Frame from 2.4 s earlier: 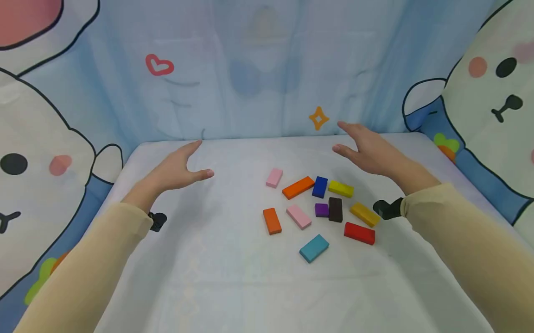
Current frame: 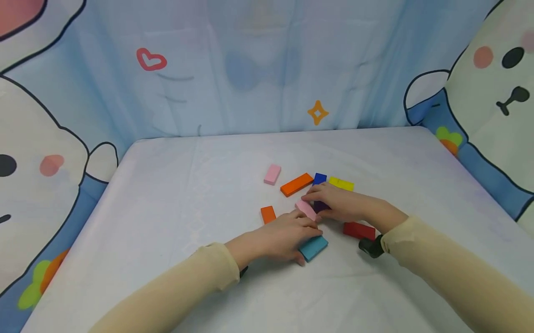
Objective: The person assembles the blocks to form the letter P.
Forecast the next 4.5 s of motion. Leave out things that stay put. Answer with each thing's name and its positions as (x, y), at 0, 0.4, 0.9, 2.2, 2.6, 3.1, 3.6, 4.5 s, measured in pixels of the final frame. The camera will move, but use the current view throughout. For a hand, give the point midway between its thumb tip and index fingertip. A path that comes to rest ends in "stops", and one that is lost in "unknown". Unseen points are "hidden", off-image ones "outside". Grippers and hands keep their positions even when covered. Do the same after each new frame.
teal block: (314, 248) (308, 247) (301, 245) (301, 246) (301, 245) (302, 246) (300, 246) (277, 274)
longer pink block: (306, 210) (308, 212) (305, 216) (308, 220) (308, 219) (308, 219) (306, 220) (283, 244)
left hand: (327, 245) (322, 244) (315, 244) (313, 243) (314, 243) (313, 243) (313, 245) (290, 271)
right hand: (322, 207) (323, 209) (321, 213) (326, 221) (326, 221) (325, 220) (324, 221) (302, 245)

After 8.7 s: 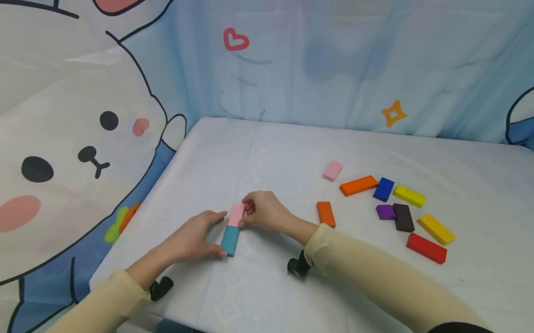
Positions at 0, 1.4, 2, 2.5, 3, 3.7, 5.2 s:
long orange block: (359, 185) (359, 185) (359, 185) (358, 185) (353, 186) (329, 193) (295, 192)
short orange block: (325, 215) (325, 215) (325, 215) (325, 215) (325, 215) (319, 217) (312, 222)
right hand: (257, 213) (353, 184) (374, 192) (374, 192) (370, 192) (346, 196) (316, 191)

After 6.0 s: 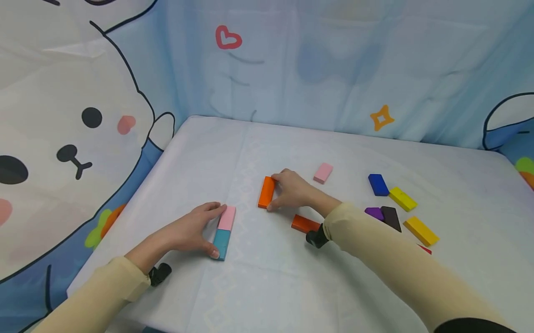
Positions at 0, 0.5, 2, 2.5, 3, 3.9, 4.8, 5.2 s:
long orange block: (266, 192) (253, 192) (237, 191) stops
right hand: (284, 192) (271, 191) (255, 189) (252, 188) unknown

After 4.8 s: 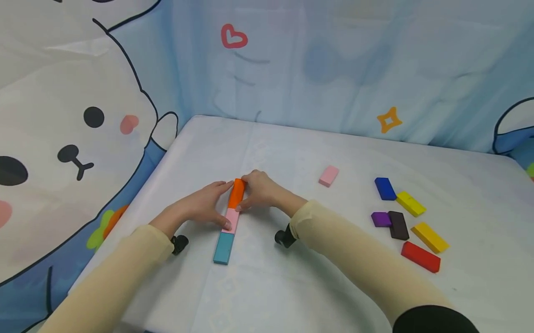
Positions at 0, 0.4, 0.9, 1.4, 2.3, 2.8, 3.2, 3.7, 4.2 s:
right hand: (254, 194) (254, 194) (255, 192) (255, 192) (254, 193) (255, 193) (256, 191) (290, 181) (339, 169)

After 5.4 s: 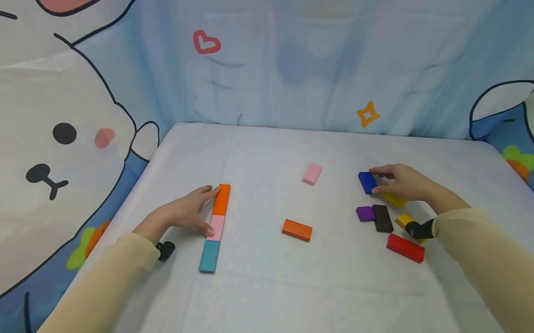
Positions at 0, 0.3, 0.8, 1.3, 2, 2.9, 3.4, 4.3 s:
dark blue block: (368, 182) (368, 182) (358, 184) (341, 192) (327, 199) (304, 200) (290, 198) (260, 187)
right hand: (380, 180) (382, 180) (372, 182) (356, 189) (342, 195) (320, 197) (307, 195) (279, 185)

